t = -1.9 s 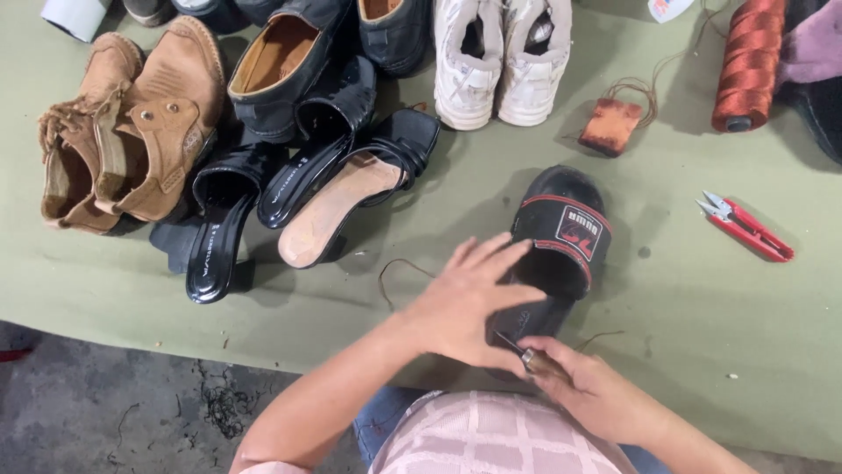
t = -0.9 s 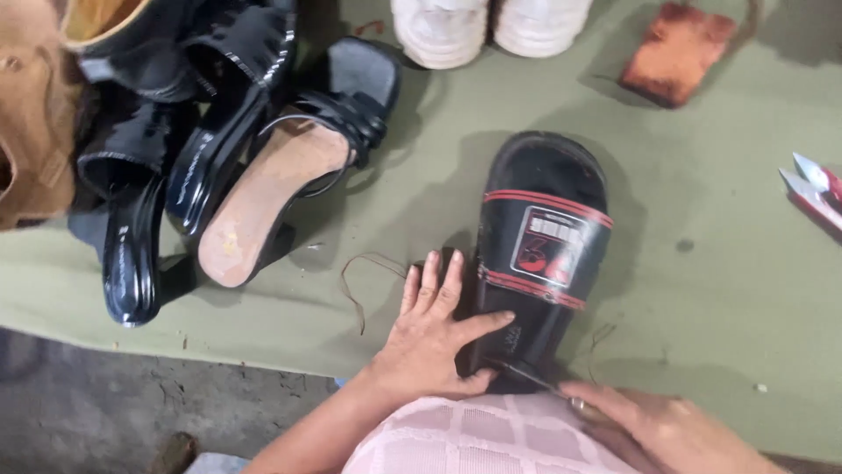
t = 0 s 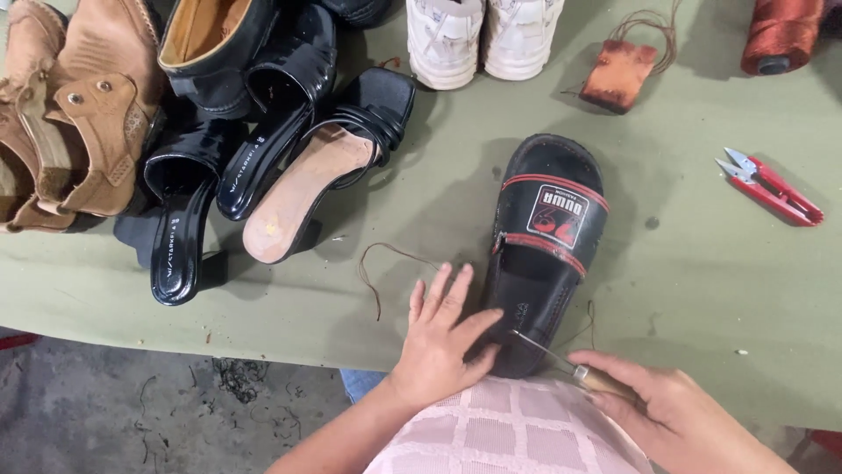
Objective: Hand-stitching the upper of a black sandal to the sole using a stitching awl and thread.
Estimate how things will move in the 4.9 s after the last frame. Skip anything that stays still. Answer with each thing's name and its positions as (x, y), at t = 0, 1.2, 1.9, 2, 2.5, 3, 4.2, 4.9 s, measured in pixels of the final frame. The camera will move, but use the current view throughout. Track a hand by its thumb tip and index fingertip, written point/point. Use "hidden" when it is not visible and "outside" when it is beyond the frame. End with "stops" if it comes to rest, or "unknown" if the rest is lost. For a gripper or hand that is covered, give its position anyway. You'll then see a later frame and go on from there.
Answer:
black slide sandal with red trim: (541, 253) (545, 277) (544, 272) stops
wooden-handled stitching awl: (592, 378) (566, 378) (601, 391) (600, 389) (596, 396) (602, 412) (605, 406) (602, 404)
length of brown stitching thread: (384, 245) (394, 252) (401, 258) stops
left hand: (491, 344)/(496, 314) (491, 347)/(495, 353) (512, 360)/(511, 364) (512, 360)/(514, 366) (512, 363)/(502, 375) (515, 376)/(512, 374) (516, 353)/(520, 351) (515, 353)/(512, 356)
right hand: (599, 396)/(571, 360) (569, 398)/(555, 353) (608, 411)/(587, 366) (607, 411)/(586, 367) (606, 417)/(580, 374) (614, 429)/(586, 387) (615, 425)/(591, 384) (611, 425)/(590, 381)

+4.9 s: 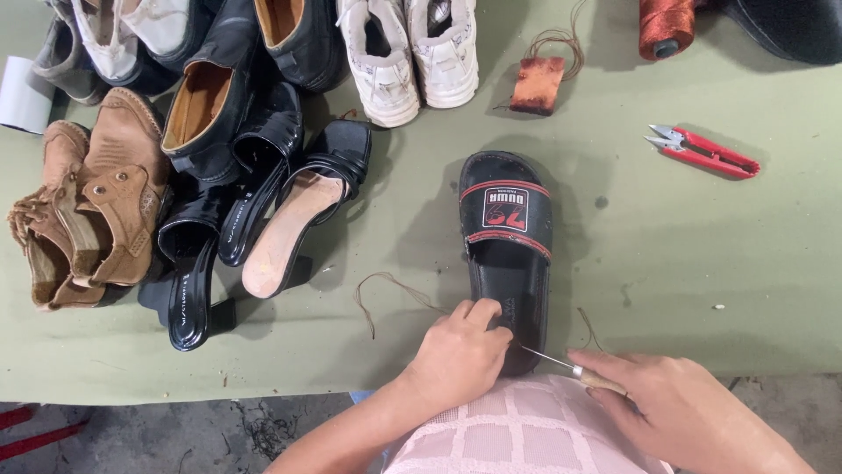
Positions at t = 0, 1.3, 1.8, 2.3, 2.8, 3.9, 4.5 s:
wooden-handled stitching awl: (587, 375) (577, 372) (571, 364) (562, 355) (561, 355) (670, 353) (607, 298)
left hand: (498, 341)/(497, 345) (489, 342)/(497, 328) (492, 340)/(499, 338) (494, 344)/(499, 322) (479, 323)/(488, 320) (497, 345)/(494, 334) (463, 328)/(445, 350)
right hand: (597, 393)/(573, 357) (591, 389)/(564, 354) (591, 381)/(566, 348) (576, 374)/(554, 338) (573, 372)/(547, 338) (660, 371)/(690, 324) (526, 337)/(523, 308)

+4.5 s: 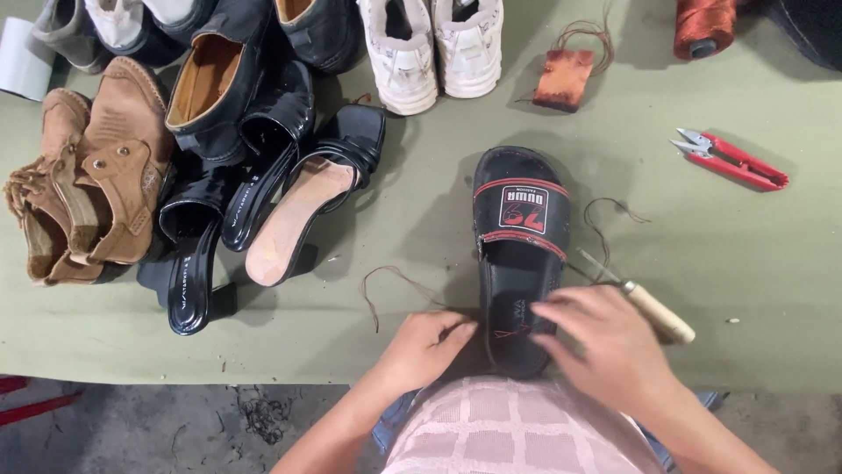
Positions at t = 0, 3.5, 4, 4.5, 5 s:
black slide sandal with red trim: (520, 259) (520, 259) (520, 259) (520, 259) (509, 235)
length of brown stitching thread: (393, 269) hidden (423, 235) stops

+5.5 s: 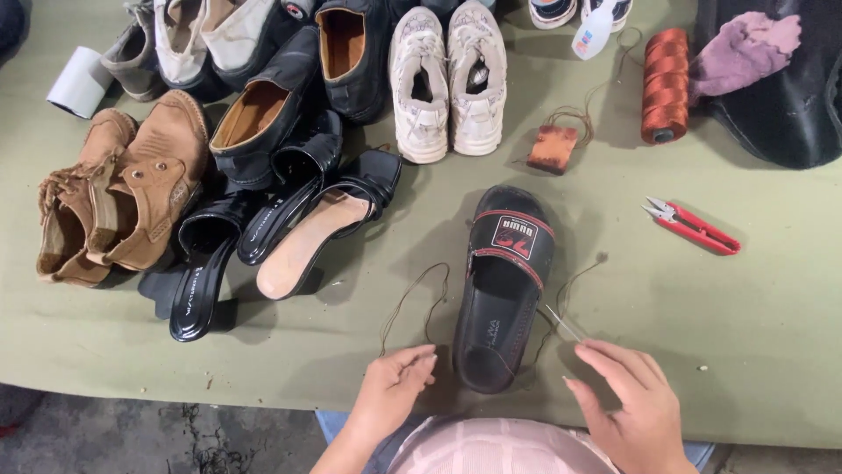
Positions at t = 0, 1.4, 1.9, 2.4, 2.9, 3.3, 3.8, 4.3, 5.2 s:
black slide sandal with red trim: (503, 287) (503, 287) (503, 287) (496, 305) (497, 305) (492, 316) (492, 316) (492, 316) (487, 304)
wooden-handled stitching awl: (584, 345) (584, 345) (584, 345) (584, 345) (584, 345) (584, 345) (584, 345) (584, 345) (668, 378)
length of brown stitching thread: (432, 269) (435, 266) (431, 272) (431, 269) (434, 264) (432, 274) (428, 279) (348, 334) (348, 334)
left hand: (432, 362)/(437, 350) (464, 341)/(466, 347) (464, 376)/(471, 376) (462, 382)/(470, 396) (460, 348)/(462, 360) (440, 336)/(440, 350) (446, 341)/(441, 355) (291, 350)/(264, 328) (469, 396)/(458, 319)
right hand: (567, 379)/(574, 353) (535, 361)/(527, 373) (500, 385)/(501, 385) (493, 408)/(505, 416) (512, 411)/(504, 407) (544, 346)/(515, 350) (545, 332)/(545, 360) (640, 367)/(654, 341) (660, 404)/(647, 354)

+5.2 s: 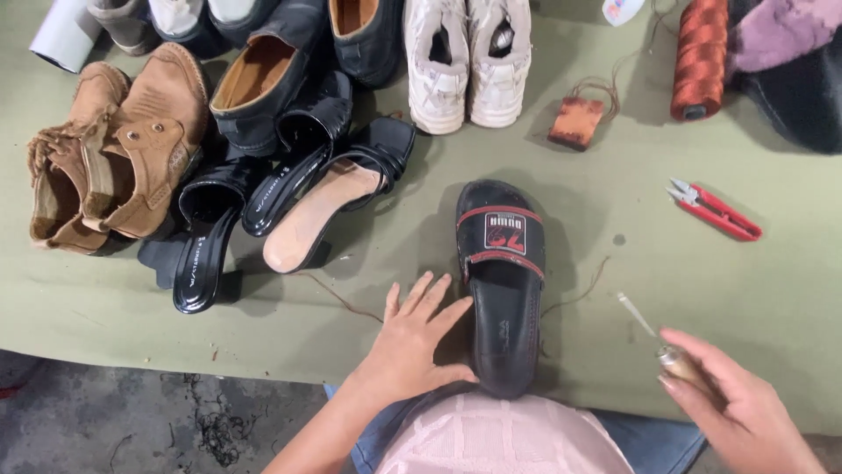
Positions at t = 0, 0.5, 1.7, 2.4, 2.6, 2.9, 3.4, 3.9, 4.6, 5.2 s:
black slide sandal with red trim: (501, 286) (502, 282) (500, 280) (500, 281) (500, 281) (499, 282) (499, 277) (501, 272) (510, 270) (512, 298)
wooden-handled stitching awl: (676, 363) (564, 378) (551, 368) (550, 369) (550, 369) (548, 369) (537, 351) (528, 357) (526, 355) (530, 387)
left hand: (476, 376)/(467, 299) (480, 386)/(464, 279) (473, 372)/(467, 289) (473, 374)/(467, 289) (474, 374)/(466, 290) (475, 374)/(462, 288) (474, 370)/(464, 293) (474, 363)/(463, 297) (472, 362)/(464, 302) (441, 350)/(442, 357)
right hand: (667, 389)/(656, 339) (570, 398)/(552, 358) (557, 389)/(546, 350) (558, 388)/(545, 356) (557, 387)/(544, 356) (555, 387)/(540, 355) (544, 372)/(520, 347) (532, 382)/(513, 353) (528, 369)/(509, 347) (535, 400)/(515, 369)

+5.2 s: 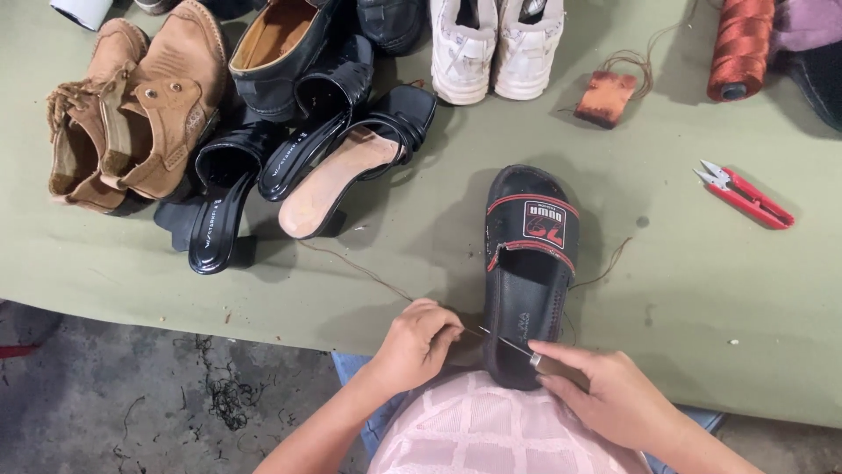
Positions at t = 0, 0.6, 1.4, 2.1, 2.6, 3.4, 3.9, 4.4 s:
wooden-handled stitching awl: (546, 365) (549, 372) (547, 363) (547, 358) (545, 357) (559, 369) (565, 377) (562, 356)
left hand: (456, 325)/(457, 332) (466, 316)/(468, 321) (475, 336)/(480, 326) (466, 331)/(474, 317) (514, 364)/(521, 297) (509, 346)/(523, 303) (509, 345)/(524, 303) (503, 358)/(511, 277)
right hand: (549, 379)/(529, 347) (551, 387)/(532, 353) (553, 369)/(528, 352) (553, 364)/(529, 346) (552, 365)/(528, 343) (568, 379)/(543, 354) (568, 399)/(552, 353) (580, 375)/(558, 341)

